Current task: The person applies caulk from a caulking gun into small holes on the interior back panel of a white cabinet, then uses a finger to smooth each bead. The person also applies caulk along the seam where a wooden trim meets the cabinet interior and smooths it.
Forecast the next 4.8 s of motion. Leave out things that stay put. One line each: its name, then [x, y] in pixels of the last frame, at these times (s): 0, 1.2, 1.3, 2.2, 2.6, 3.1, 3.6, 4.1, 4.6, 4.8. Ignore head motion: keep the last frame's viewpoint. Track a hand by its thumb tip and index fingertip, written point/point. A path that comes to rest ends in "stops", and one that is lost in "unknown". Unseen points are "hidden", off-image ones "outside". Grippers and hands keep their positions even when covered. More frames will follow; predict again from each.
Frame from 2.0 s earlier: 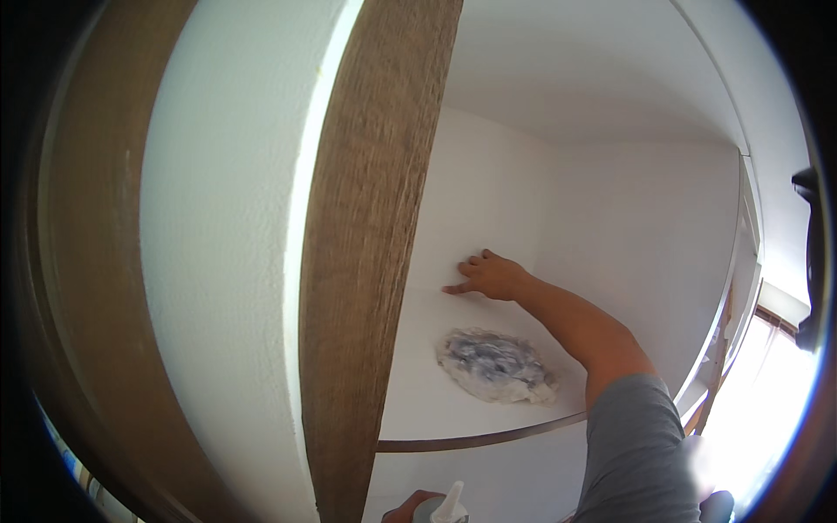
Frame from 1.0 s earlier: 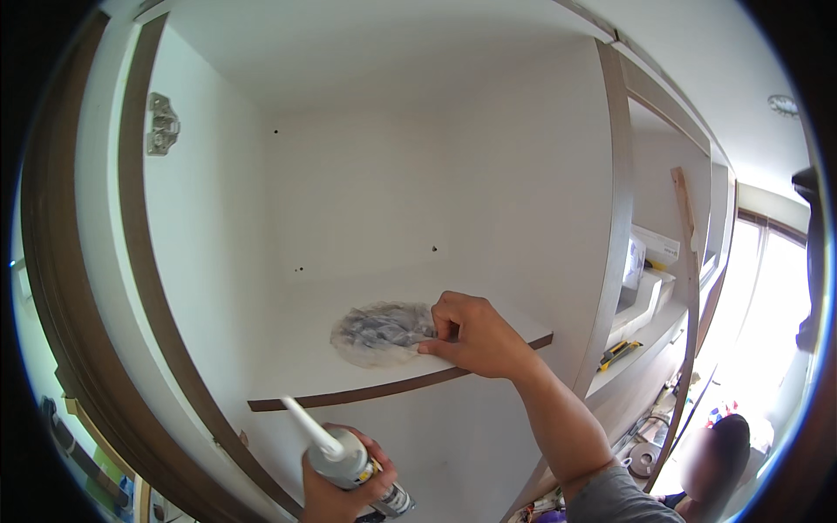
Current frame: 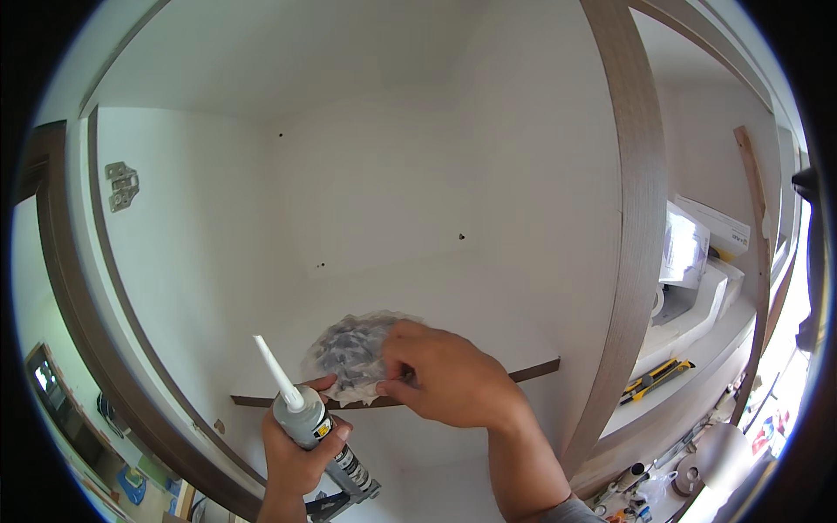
caulking gun with sealant tube: [327, 448] [354, 469] [381, 478] [449, 485] [438, 489] [376, 494] [393, 496] [393, 487] [371, 488] [353, 493]
left hand: [344, 431]/[320, 401] [269, 481]/[258, 421] [304, 486]/[295, 427] [416, 491]/[398, 448] [413, 485]/[392, 444] [395, 475]/[370, 449] [423, 503]/[398, 480] [417, 495]/[394, 472] [391, 509]/[383, 485] [368, 518]/[368, 489]
right hand: [391, 389]/[402, 379] outside outside outside outside outside [363, 495]/[374, 462] [369, 466]/[372, 448] [392, 262]/[393, 264] [409, 252]/[417, 258]

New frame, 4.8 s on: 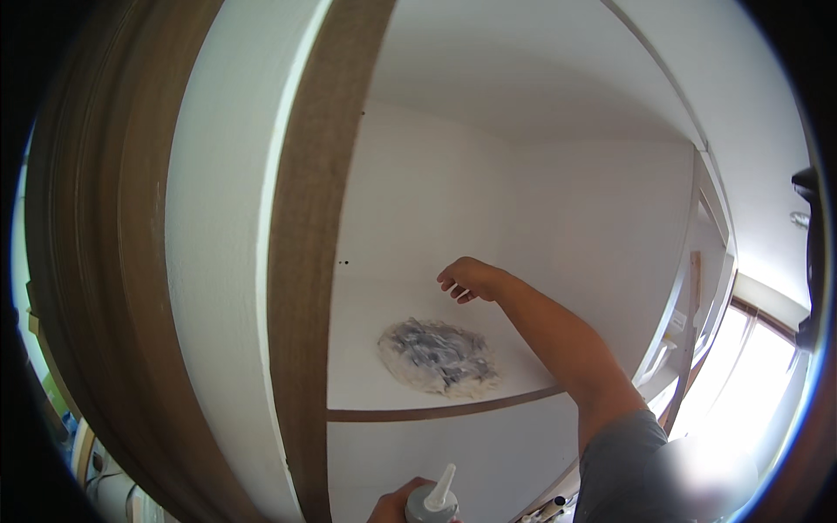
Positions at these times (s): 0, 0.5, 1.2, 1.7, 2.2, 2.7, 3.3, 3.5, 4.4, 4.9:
right hand: [439, 277]/[439, 284] [434, 281]/[435, 286] [419, 273]/[421, 274] [393, 276]/[394, 277] [450, 282]/[444, 286] [442, 285]/[441, 287] [421, 279]/[421, 282] [412, 278]/[410, 279] [426, 279]/[428, 278] [453, 285]/[450, 285]

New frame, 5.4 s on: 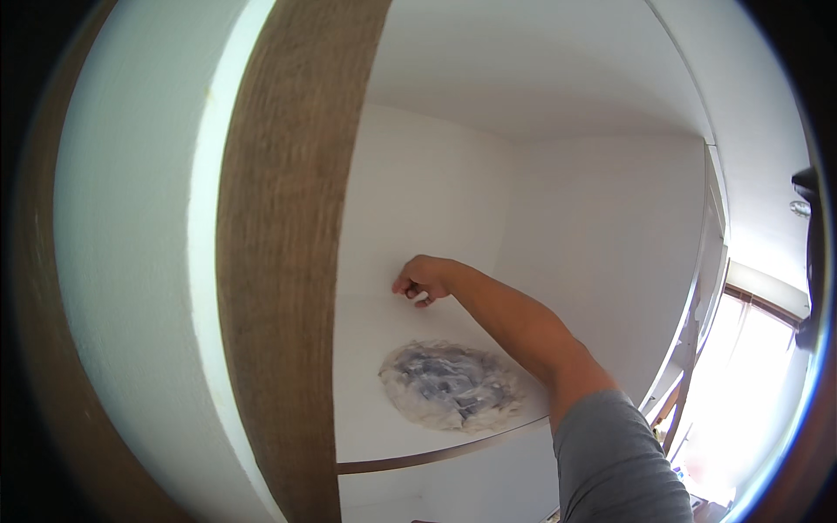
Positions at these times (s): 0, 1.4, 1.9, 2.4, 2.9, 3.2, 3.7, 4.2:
caulking gun with sealant tube: hidden outside outside outside outside outside [477, 482] [548, 482]
stained gray and white rag: [452, 386] [455, 387] [434, 383] [475, 387] [403, 384] [416, 380] stops
left hand: outside outside outside outside outside outside [590, 463]/[560, 411] [593, 458]/[568, 427]
right hand: [405, 287]/[401, 290] [453, 417]/[464, 414] [435, 417]/[416, 395] [487, 376]/[474, 350] [420, 390]/[399, 377] [522, 475]/[523, 471] outside outside

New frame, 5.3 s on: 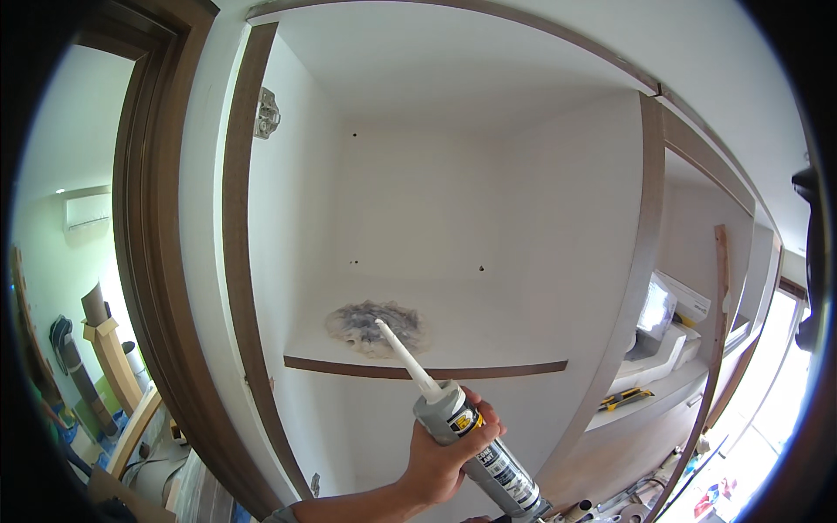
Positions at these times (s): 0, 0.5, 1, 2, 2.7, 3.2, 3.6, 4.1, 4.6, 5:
caulking gun with sealant tube: [479, 451] [413, 457] [407, 477] [411, 472] hidden hidden hidden hidden hidden hidden
left hand: [491, 431]/[472, 400] [446, 456]/[429, 435] [434, 484]/[411, 462] [429, 484]/[417, 464] [402, 500]/[402, 474] [402, 492]/[399, 469] stops
right hand: outside outside [427, 455]/[432, 424] [459, 366]/[450, 345] [476, 274]/[478, 279] [474, 281]/[476, 284] [481, 294]/[481, 290] [470, 286]/[469, 286] [460, 275]/[462, 278] [483, 280]/[484, 283]

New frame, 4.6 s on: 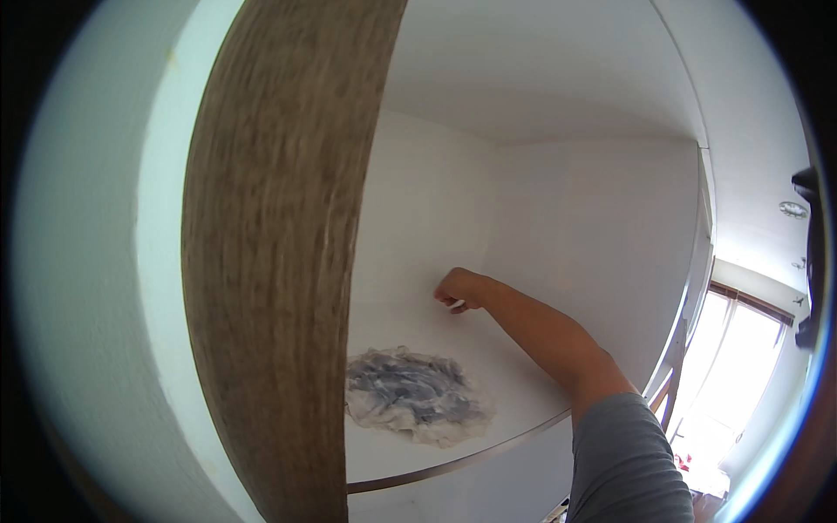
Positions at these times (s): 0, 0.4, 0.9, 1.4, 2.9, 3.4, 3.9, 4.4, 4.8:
caulking gun with sealant tube: hidden hidden hidden hidden outside outside [565, 500] [558, 508] [552, 507]
left hand: outside outside outside outside outside [582, 515]/[548, 477] [616, 479]/[589, 454] [602, 492]/[583, 465] [598, 491]/[577, 466]
right hand: [432, 295]/[434, 298] [454, 299]/[454, 302] [451, 311]/[449, 308] [449, 302]/[451, 300] [501, 410]/[512, 411] outside outside outside outside

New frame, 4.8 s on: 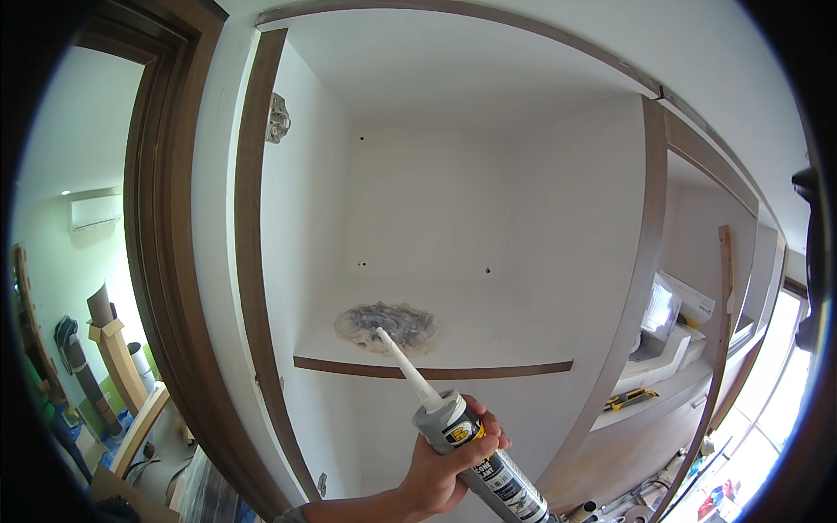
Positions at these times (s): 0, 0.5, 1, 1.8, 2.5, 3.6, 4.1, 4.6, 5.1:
caulking gun with sealant tube: [480, 462] [464, 453] [445, 473] [431, 461] [437, 465] hidden hidden hidden [424, 466]
left hand: [491, 445]/[477, 410] [480, 437]/[462, 408] [470, 481]/[450, 461] [451, 474]/[438, 455] [438, 490]/[437, 466] [435, 484]/[434, 461] [437, 486]/[436, 465] [434, 484]/[432, 465] [429, 486]/[429, 466]
right hand: outside outside [481, 454]/[488, 419] [479, 392]/[470, 367] [501, 276]/[501, 280] [483, 273]/[486, 274] [464, 275]/[467, 274] [498, 269]/[498, 269] [493, 274]/[497, 278]

